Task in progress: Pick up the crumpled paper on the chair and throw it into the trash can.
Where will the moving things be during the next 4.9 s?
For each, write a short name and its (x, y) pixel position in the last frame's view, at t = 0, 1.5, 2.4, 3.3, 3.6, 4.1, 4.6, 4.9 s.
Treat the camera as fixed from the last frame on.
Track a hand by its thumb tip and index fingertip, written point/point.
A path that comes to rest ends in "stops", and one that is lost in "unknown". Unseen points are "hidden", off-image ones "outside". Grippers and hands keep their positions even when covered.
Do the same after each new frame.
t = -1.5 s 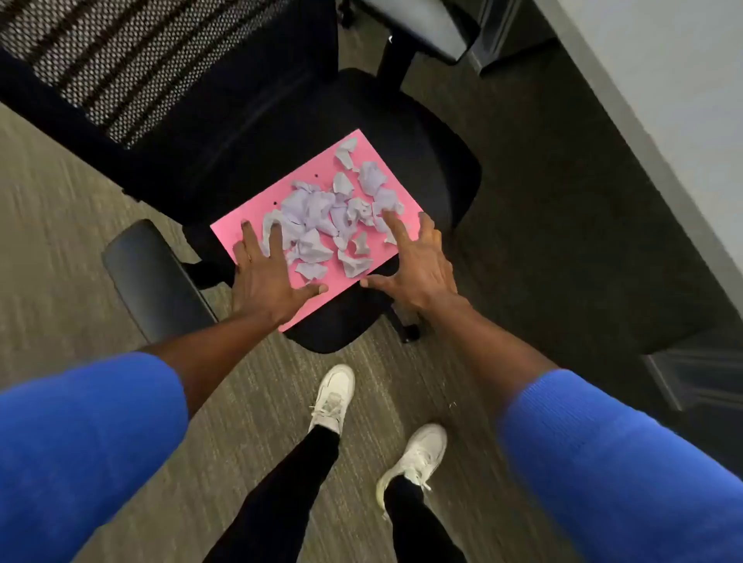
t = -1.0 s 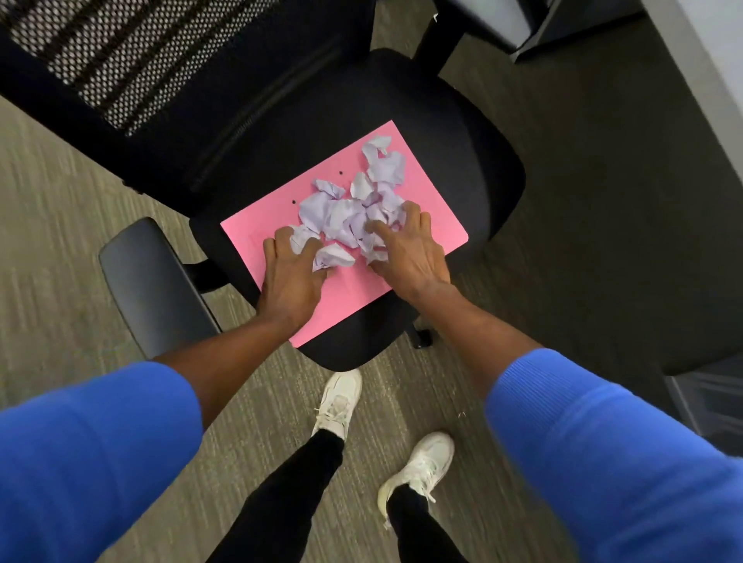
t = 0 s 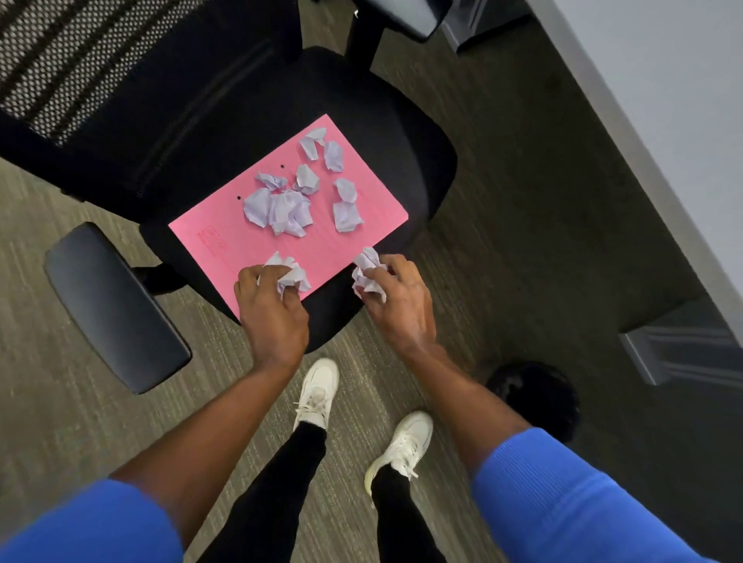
bunch of crumpled white paper: (286, 273) (547, 424) hidden hidden hidden hidden hidden hidden
bunch of crumpled white paper: (279, 211) (279, 211) (279, 211) (279, 211) (286, 206) (290, 230) (352, 280) (436, 330)
bunch of crumpled white paper: (346, 207) (346, 207) (346, 207) (346, 207) (334, 203) (343, 208) (415, 272) (467, 350)
left hand: (287, 290)/(287, 272) (539, 424)/(552, 417) (459, 371)/(462, 370) (312, 252)/(247, 195) (304, 236)/(278, 193) (289, 241)/(285, 230) (344, 295)/(346, 283) (423, 346)/(434, 334)
right hand: (362, 290)/(368, 276) (567, 440)/(563, 426) (504, 361)/(510, 341) (332, 231)/(330, 166) (331, 214)/(312, 156) (340, 207)/(338, 200) (410, 272)/(413, 264) (463, 350)/(469, 346)

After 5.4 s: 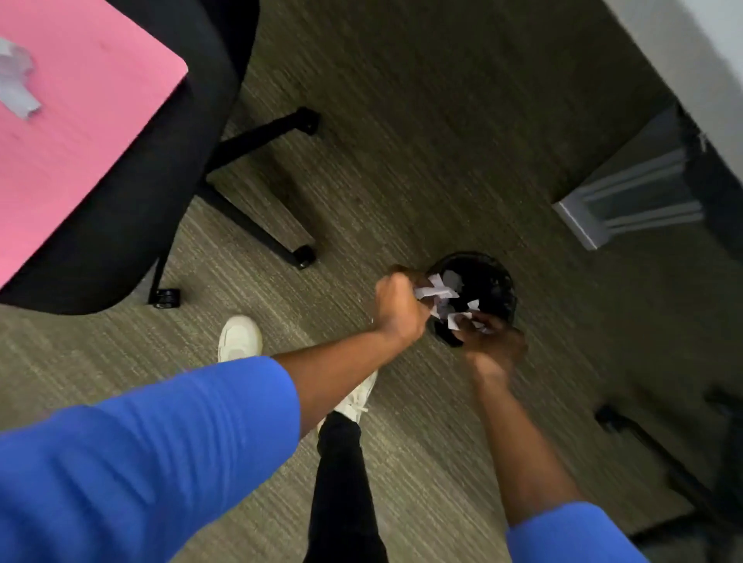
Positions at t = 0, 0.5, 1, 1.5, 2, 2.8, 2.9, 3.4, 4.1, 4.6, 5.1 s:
bunch of crumpled white paper: (437, 293) (444, 275) hidden hidden hidden hidden hidden hidden hidden hidden hidden
bunch of crumpled white paper: (467, 318) (464, 287) hidden hidden hidden hidden hidden hidden hidden hidden hidden
crumpled white paper scraps: (14, 79) (14, 79) (14, 79) (14, 79) (14, 79) outside (24, 117) (186, 198) (247, 218) (409, 261) (466, 296)
folded white paper scrap: outside outside outside outside outside outside outside outside (60, 99) (345, 220) (455, 276)
left hand: (427, 300)/(419, 292) (449, 281)/(440, 278) (436, 287)/(433, 292) (254, 223)/(258, 226) outside outside outside outside (19, 99)/(38, 92) (339, 230)/(348, 222) (451, 274)/(459, 271)
right hand: (453, 317)/(461, 319) (466, 293)/(467, 288) (464, 278)/(459, 273) (345, 185)/(339, 166) outside outside outside (141, 206)/(122, 184) (214, 229)/(206, 209) (405, 273)/(410, 256) (484, 305)/(484, 286)

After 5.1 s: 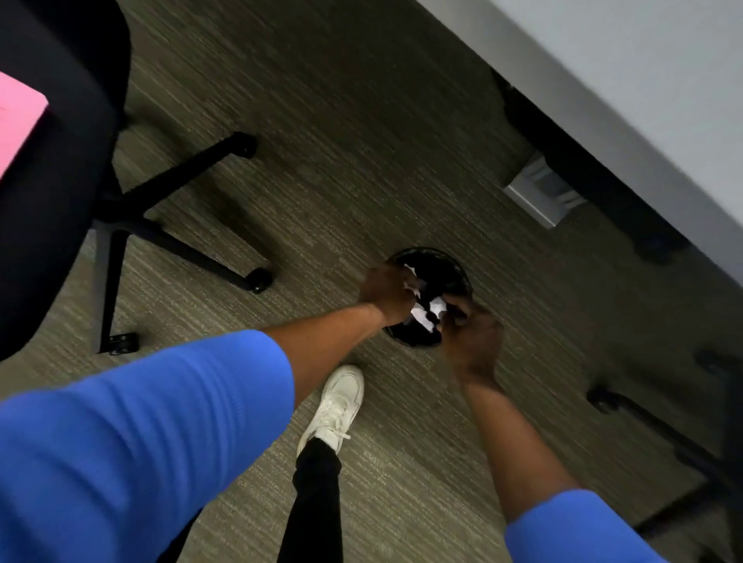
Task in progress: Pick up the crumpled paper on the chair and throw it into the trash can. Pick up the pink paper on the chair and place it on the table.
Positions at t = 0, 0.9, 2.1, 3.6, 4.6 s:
pink paper folder: (14, 116) (14, 116) outside outside hidden
left hand: (407, 288)/(417, 284) (231, 264)/(237, 269) outside outside unknown
right hand: (445, 316)/(444, 297) (316, 289)/(316, 273) outside (113, 274)/(112, 120) unknown

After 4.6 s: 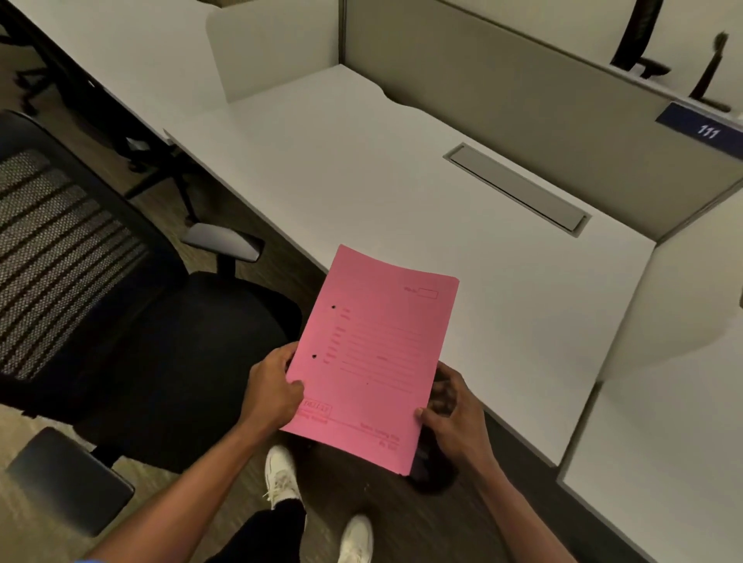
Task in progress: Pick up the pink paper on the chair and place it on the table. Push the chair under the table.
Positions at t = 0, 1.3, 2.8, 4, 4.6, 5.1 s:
pink paper folder: (374, 358) (365, 209) (417, 141) stops
left hand: (308, 378)/(308, 343) (311, 209)/(326, 193) (388, 144)/(383, 128) (352, 174)/(354, 175) (285, 272)/(287, 273) (252, 362)/(247, 363)
right hand: (415, 410)/(431, 367) (387, 247)/(407, 215) (432, 159)/(442, 154) (411, 195)/(412, 187) (364, 273)/(365, 263) (336, 356)/(339, 342)

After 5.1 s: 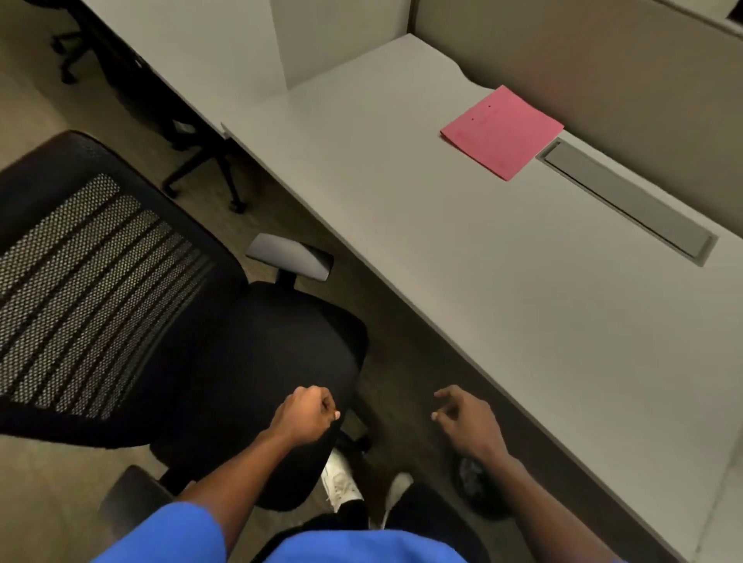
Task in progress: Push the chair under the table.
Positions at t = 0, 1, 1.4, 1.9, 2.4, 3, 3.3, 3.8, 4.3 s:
black mesh office chair: (209, 354) (209, 354) (209, 354) (212, 343) (215, 340) (205, 366) (196, 394) (199, 405) (223, 411)
left hand: (339, 413)/(333, 414) outside (145, 501)/(139, 503) outside outside outside outside outside outside
right hand: (433, 415)/(433, 397) outside outside outside/(156, 536) outside/(164, 548) outside/(191, 556) outside outside outside

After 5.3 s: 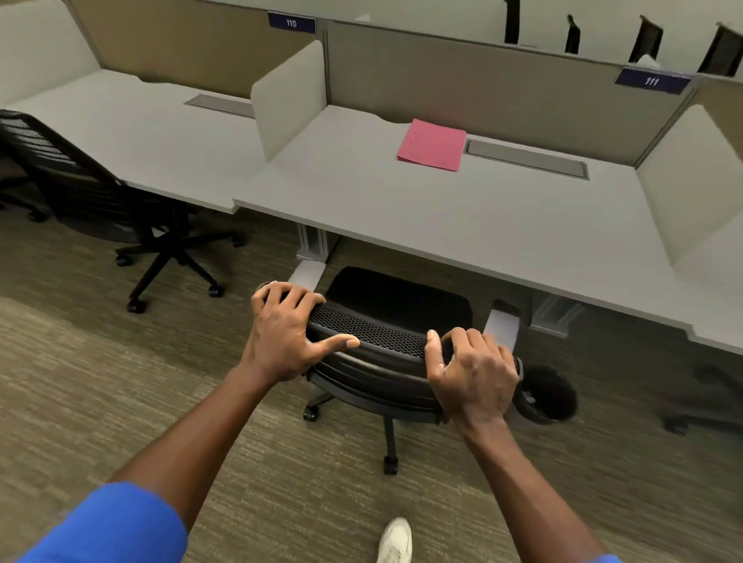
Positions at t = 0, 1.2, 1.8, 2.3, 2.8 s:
black mesh office chair: (389, 354) (425, 274) (434, 262) stops
left hand: (348, 338)/(322, 306) (412, 237)/(386, 223) (426, 224)/(401, 213) (424, 221)/(399, 210) (425, 217)/(394, 198)
right hand: (436, 334)/(449, 349) (478, 235)/(489, 249) (490, 223)/(500, 237) (486, 222)/(498, 237) (482, 218)/(499, 223)

